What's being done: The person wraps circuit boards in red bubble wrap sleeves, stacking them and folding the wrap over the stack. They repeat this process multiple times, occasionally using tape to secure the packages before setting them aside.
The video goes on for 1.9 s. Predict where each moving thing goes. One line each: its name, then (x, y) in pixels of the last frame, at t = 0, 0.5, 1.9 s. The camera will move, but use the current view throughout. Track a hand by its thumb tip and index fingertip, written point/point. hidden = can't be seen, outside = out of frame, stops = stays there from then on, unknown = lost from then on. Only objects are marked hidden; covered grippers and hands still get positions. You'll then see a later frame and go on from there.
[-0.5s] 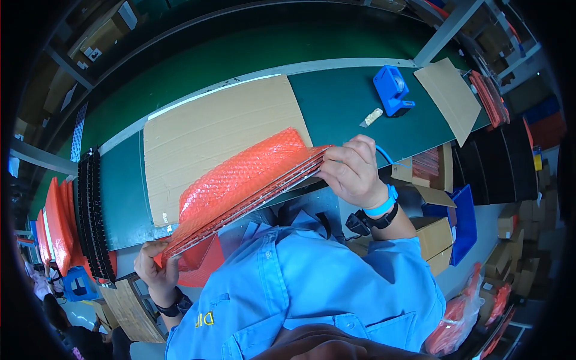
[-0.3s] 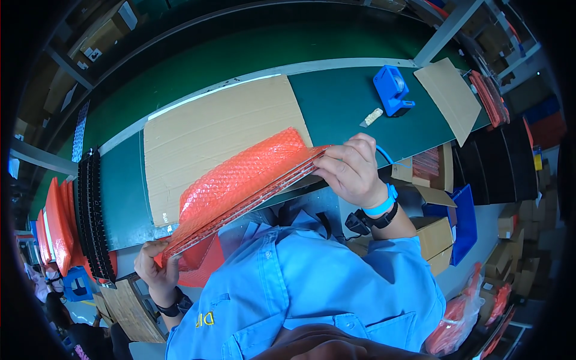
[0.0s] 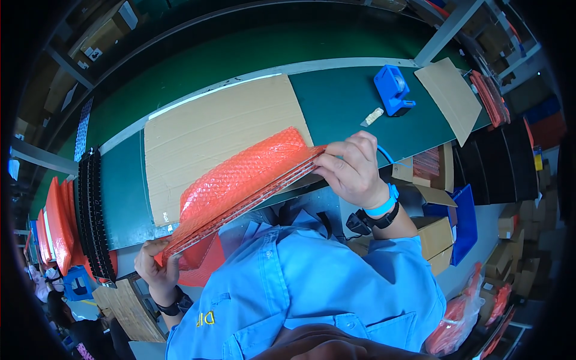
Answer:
red bubble wrap sleeve: (239, 187) (214, 183) (238, 191)
stack of circuit boards: (248, 202) (241, 185) (246, 133)
left hand: (179, 250)/(164, 247) (165, 229)/(155, 226) (210, 264)/(212, 261)
right hand: (317, 170)/(319, 160) (324, 148)/(313, 122) (229, 169)/(228, 151)

